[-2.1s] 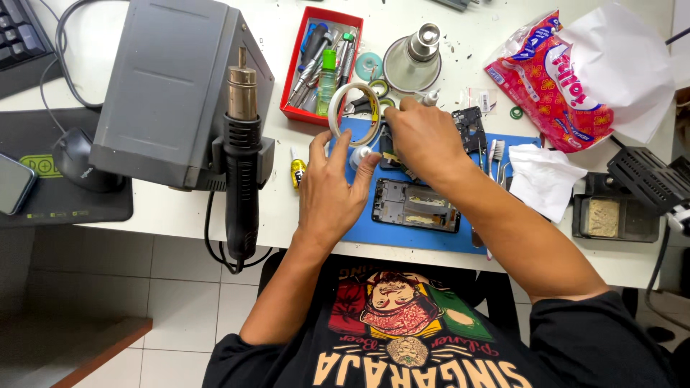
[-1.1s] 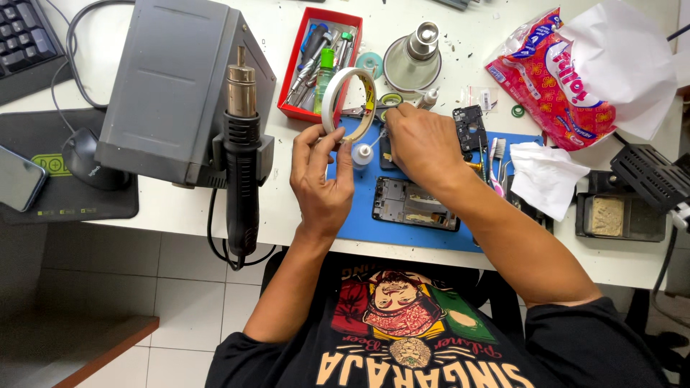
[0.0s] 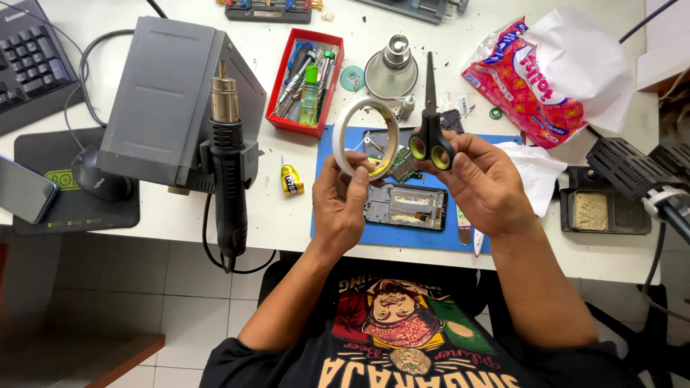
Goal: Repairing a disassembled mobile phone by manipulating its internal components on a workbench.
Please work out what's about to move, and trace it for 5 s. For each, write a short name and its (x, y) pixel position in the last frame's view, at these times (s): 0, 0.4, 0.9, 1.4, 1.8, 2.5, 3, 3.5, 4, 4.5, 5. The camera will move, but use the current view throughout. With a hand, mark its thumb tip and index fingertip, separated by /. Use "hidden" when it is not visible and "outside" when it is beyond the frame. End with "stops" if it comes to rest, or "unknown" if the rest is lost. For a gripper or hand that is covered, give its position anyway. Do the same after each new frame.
roll of white double-sided tape: (365, 139) (395, 169) (403, 162) (408, 163) (410, 156) (389, 178) (379, 185) (375, 172) (365, 179) (355, 179) (343, 192)
black scissors with green-lined handles: (430, 124) (436, 134) (450, 130) (470, 139) (488, 139) (455, 159) (423, 152) (426, 162) (413, 170) (403, 188) (393, 200)
left hand: (359, 172)/(366, 157) (399, 205)/(403, 195) (408, 195)/(413, 175) (413, 196)/(415, 172) (410, 189)/(414, 160) (398, 213)/(395, 178) (392, 221)/(382, 185) (387, 198)/(389, 185) (373, 195)/(372, 174) (354, 171)/(359, 169) (362, 177)/(366, 175)
right hand: (457, 153)/(448, 162) (455, 168)/(452, 173) (446, 173)/(452, 155) (465, 189)/(460, 132) (452, 170)/(471, 133) (415, 175)/(440, 149) (394, 171)/(421, 143) (399, 185)/(427, 152) (388, 203)/(404, 163) (408, 210)/(407, 178) (404, 224)/(396, 186)

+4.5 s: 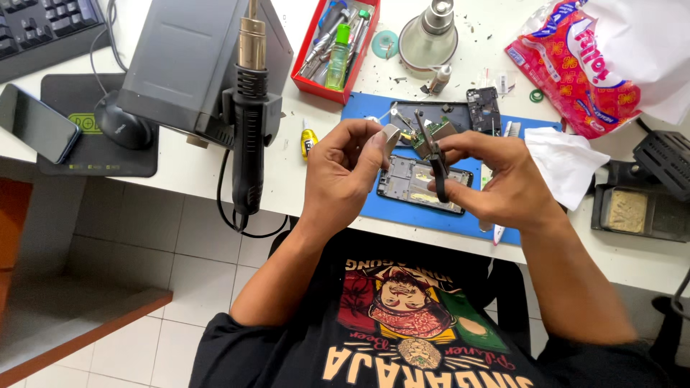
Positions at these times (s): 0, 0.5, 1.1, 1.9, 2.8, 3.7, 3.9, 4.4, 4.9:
roll of white double-sided tape: (381, 145) (368, 158) (376, 159) (378, 159) (369, 143) (371, 133) (375, 133) (386, 133) (390, 139)
black scissors with green-lined handles: (433, 156) (422, 170) (423, 171) (428, 176) (430, 174) (435, 176) (436, 173) (434, 167) (428, 168)
left hand: (380, 137)/(386, 135) (388, 143)/(392, 143) (394, 147)/(397, 148) (396, 154)/(401, 150) (368, 143)/(384, 128) (399, 156)/(402, 153) (396, 154)/(400, 155) (379, 150)/(380, 149) (387, 147)/(387, 147)
right hand: (432, 186)/(435, 151) (425, 200)/(422, 160) (425, 204)/(420, 164) (431, 208)/(425, 170) (439, 183)/(439, 149) (450, 183)/(448, 154) (450, 180)/(450, 152) (448, 199)/(438, 160) (429, 202)/(425, 161)

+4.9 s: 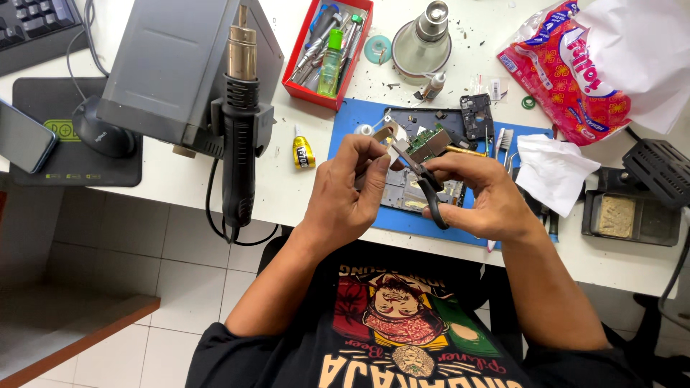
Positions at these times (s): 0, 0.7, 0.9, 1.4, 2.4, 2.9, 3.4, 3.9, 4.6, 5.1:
roll of white double-sided tape: (385, 148) (387, 147) (388, 148) (353, 138) (354, 100) (344, 94) (335, 91) stops
black scissors with green-lined handles: (424, 178) (427, 178) (443, 167) (447, 154) (423, 141) (417, 145) (411, 149) (413, 155) (419, 163) (418, 165)
small piece of white tape: hidden hidden hidden hidden hidden hidden (396, 111) (397, 118) (402, 127) (400, 130)
left hand: (384, 159)/(384, 159) (385, 161)/(384, 161) (388, 161)/(388, 162) (351, 170)/(350, 172) (335, 104)/(339, 104) (324, 91)/(327, 92) (336, 139)/(338, 145) (344, 158)/(345, 161) (342, 159)/(344, 146) (347, 161)/(347, 156)
right hand: (425, 212)/(421, 170) (437, 202)/(431, 172) (440, 196)/(441, 165) (450, 175)/(453, 145) (428, 162)/(428, 132) (424, 162)/(421, 134) (418, 169)/(417, 142) (420, 176)/(418, 149) (424, 182)/(425, 156) (425, 182)/(424, 156)

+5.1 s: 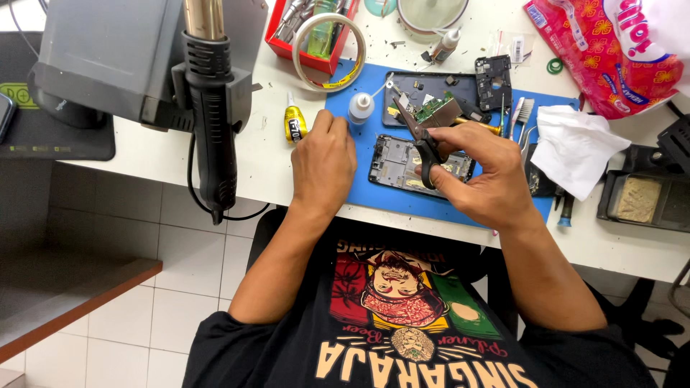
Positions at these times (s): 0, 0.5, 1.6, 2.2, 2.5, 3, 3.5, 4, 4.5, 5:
black scissors with green-lined handles: (423, 143) (428, 147) (445, 167) (425, 157) (427, 156) (428, 157) (427, 156) (436, 152) (512, 148) (531, 139)
small piece of white tape: (403, 101) (400, 115) (383, 137) (391, 108) (396, 110) (401, 113) (400, 114) (400, 118) (440, 121) (488, 137)
left hand: (343, 134)/(343, 129) (344, 128)/(344, 121) (379, 135)/(376, 144) (380, 108)/(388, 110) (386, 110)/(395, 112) (394, 110)/(399, 112) (395, 111)/(402, 115) (392, 114)/(401, 117) (427, 129)/(435, 123) (471, 142)/(484, 138)
right hand: (430, 163)/(430, 134) (440, 161)/(437, 137) (452, 168)/(439, 147) (427, 201)/(423, 159) (425, 195)/(420, 158) (427, 195)/(424, 161) (423, 196)/(424, 161) (428, 182)/(435, 144) (508, 168)/(522, 141) (526, 156)/(535, 149)

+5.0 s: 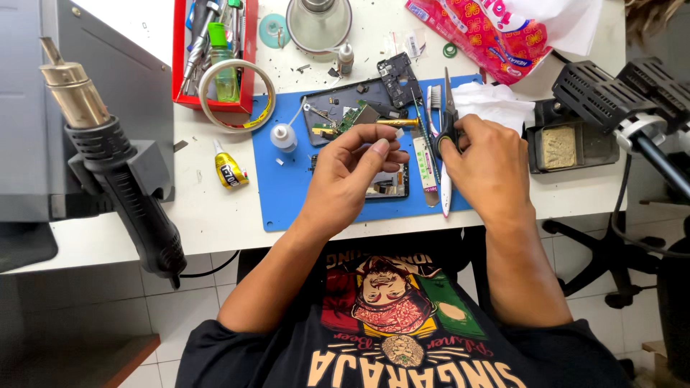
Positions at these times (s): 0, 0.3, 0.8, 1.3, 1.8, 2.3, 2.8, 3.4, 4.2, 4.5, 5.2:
small piece of white tape: (398, 134) (375, 138) (337, 163) (323, 169) (336, 160) (358, 169) (357, 174) (320, 170) stops
left hand: (384, 143)/(397, 135) (361, 149)/(373, 140) (317, 172)/(333, 167) (307, 178)/(323, 171) (303, 182)/(301, 179) (317, 171)/(306, 169) (300, 178)/(302, 162) (295, 181)/(300, 172) stops
right hand: (448, 137)/(455, 129) (454, 141)/(455, 132) (343, 163)/(334, 157) (326, 166)/(324, 164) (341, 158)/(339, 160) (364, 166)/(360, 169) (365, 175)/(361, 175) (329, 168)/(323, 173) (323, 171)/(320, 173) (324, 173)/(323, 173) (329, 175)/(327, 176)

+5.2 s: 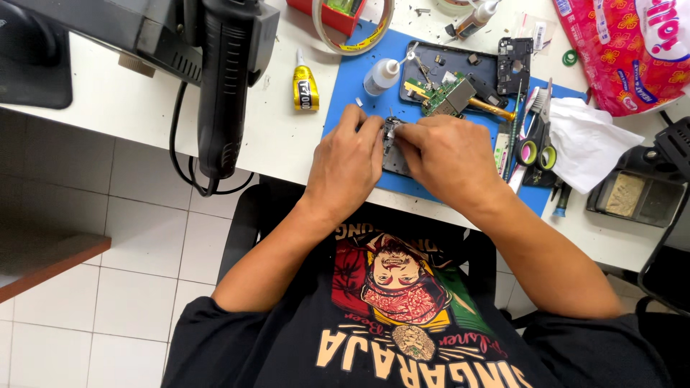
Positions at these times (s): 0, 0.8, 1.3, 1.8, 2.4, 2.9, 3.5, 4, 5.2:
green-handled precision knife: (513, 129) (513, 129) (513, 129) (513, 129) (519, 106) (537, 113) (467, 177) (439, 191) (431, 192)
right hand: (405, 138)/(402, 139) (414, 143)/(400, 137) (420, 149)/(398, 134) (413, 145)/(392, 130) (507, 128)/(522, 119) (527, 125)/(537, 127) (468, 169)/(467, 135) (415, 168)/(416, 157) (408, 162)/(403, 160)

